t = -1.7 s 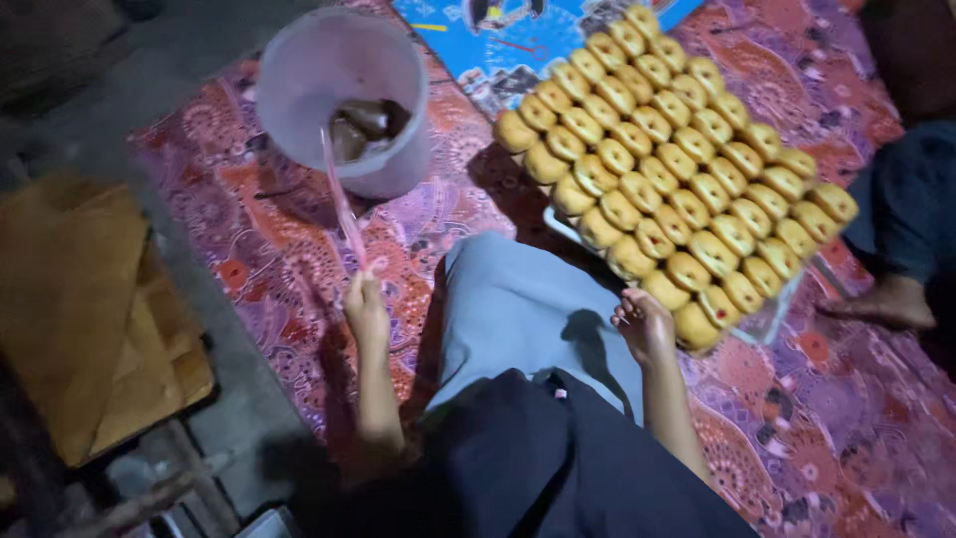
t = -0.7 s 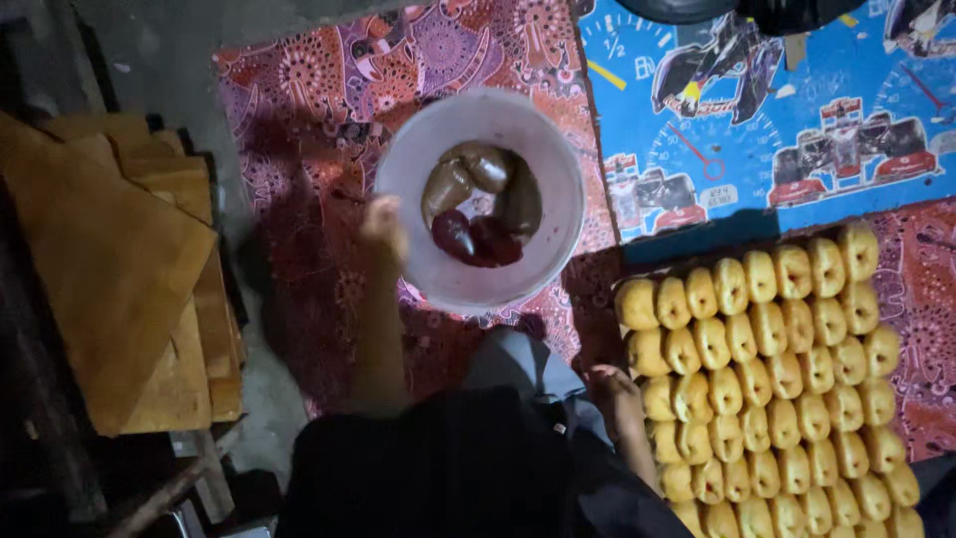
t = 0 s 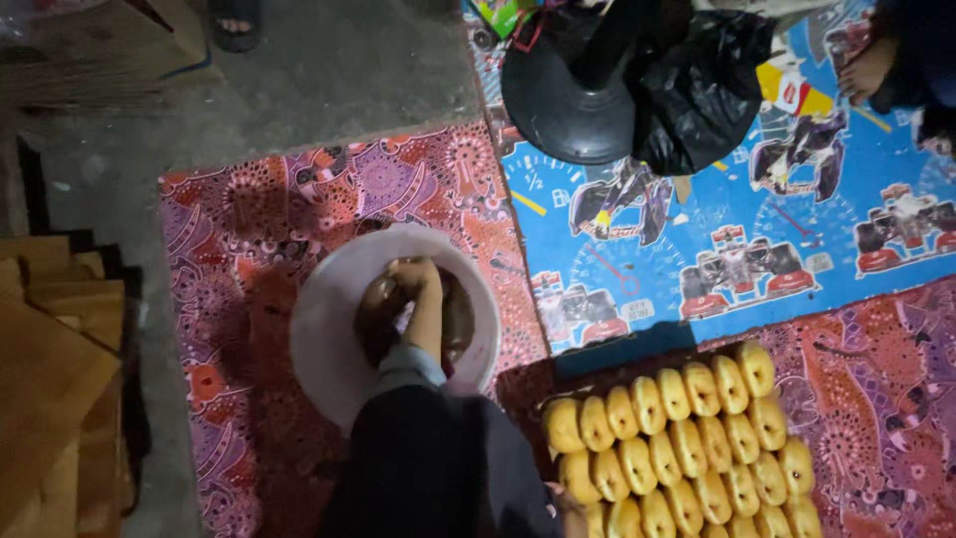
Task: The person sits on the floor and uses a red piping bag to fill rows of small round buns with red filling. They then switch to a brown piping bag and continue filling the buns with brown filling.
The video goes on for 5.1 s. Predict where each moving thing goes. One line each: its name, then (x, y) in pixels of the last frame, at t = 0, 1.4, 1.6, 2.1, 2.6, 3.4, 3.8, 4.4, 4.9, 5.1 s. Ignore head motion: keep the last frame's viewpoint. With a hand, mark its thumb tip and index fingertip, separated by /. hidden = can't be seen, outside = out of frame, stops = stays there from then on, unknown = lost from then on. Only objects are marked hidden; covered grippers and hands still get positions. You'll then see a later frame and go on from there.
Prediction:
full brown piping bag: (403, 279) outside outside outside outside outside outside outside outside outside
left hand: (435, 250)/(405, 259) outside outside outside outside outside outside outside outside outside
right hand: (559, 454)/(550, 447) outside outside outside outside outside outside outside outside outside

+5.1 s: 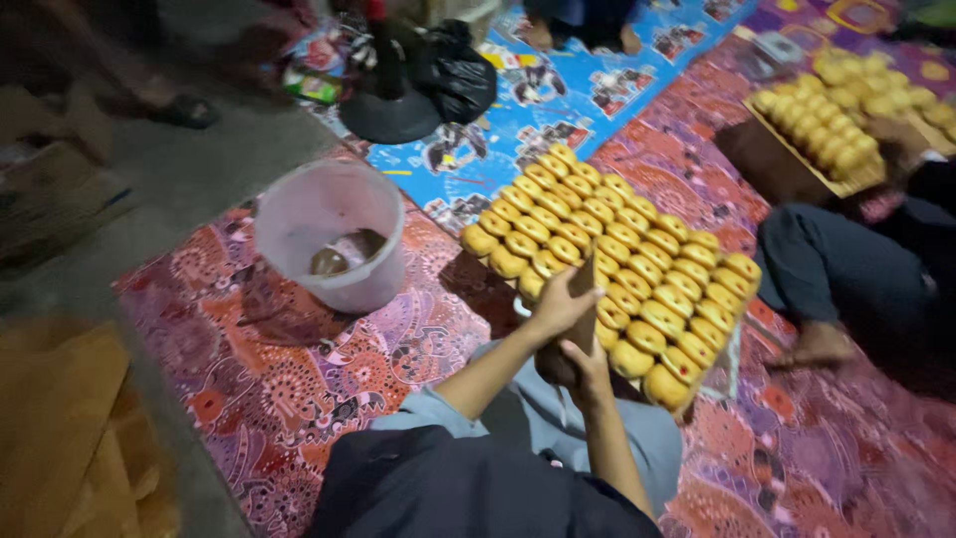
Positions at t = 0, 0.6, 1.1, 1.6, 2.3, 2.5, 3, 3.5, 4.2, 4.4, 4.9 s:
full brown piping bag: (572, 326) (553, 343) (555, 343) (554, 342) (556, 343) (554, 345) (565, 351) (574, 355) (599, 388) (591, 378) (570, 357)
left hand: (602, 291)/(593, 279) (581, 288)/(582, 286) (585, 289)/(584, 287) (584, 287)/(581, 286) (585, 284)/(582, 285) (586, 287)/(582, 292) (595, 292)/(590, 293) (603, 299)/(602, 301) (649, 333)/(649, 339) (640, 332)/(638, 335) (612, 305)/(610, 312)
right hand: (571, 343)/(571, 319) (577, 343)/(542, 335) (580, 342)/(550, 327) (580, 340)/(546, 331) (581, 338)/(549, 332) (581, 341)/(550, 334) (584, 342)/(560, 333) (589, 352)/(565, 342) (628, 382)/(607, 375) (617, 380)/(599, 367) (597, 350)/(575, 336)

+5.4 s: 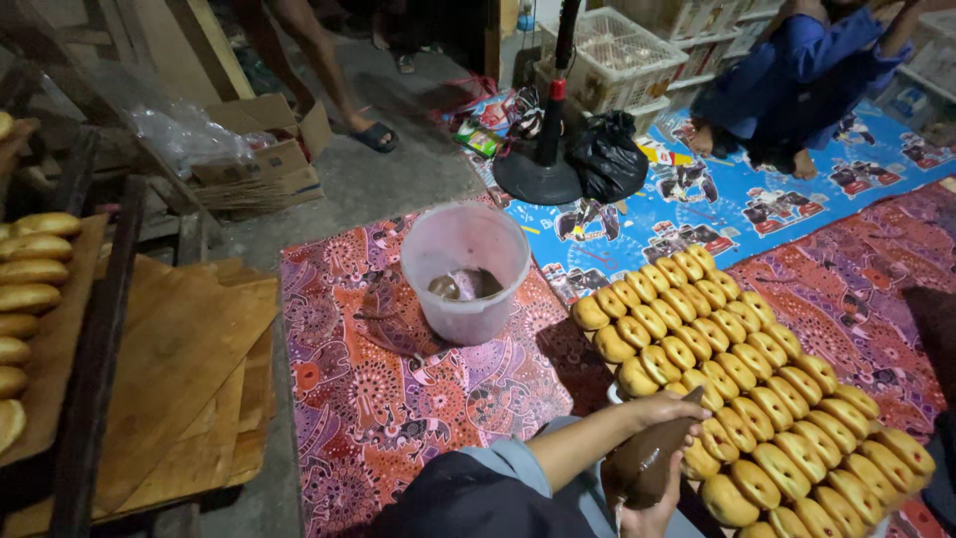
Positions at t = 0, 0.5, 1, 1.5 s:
full brown piping bag: (650, 454) (625, 447) (639, 452) (644, 454)
left hand: (711, 414)/(705, 420) (683, 405)/(678, 416) (695, 404)/(687, 412) (702, 404)/(697, 413)
right hand: (683, 459)/(653, 433) (653, 427)/(626, 412) (667, 447)/(640, 433) (672, 449)/(647, 436)

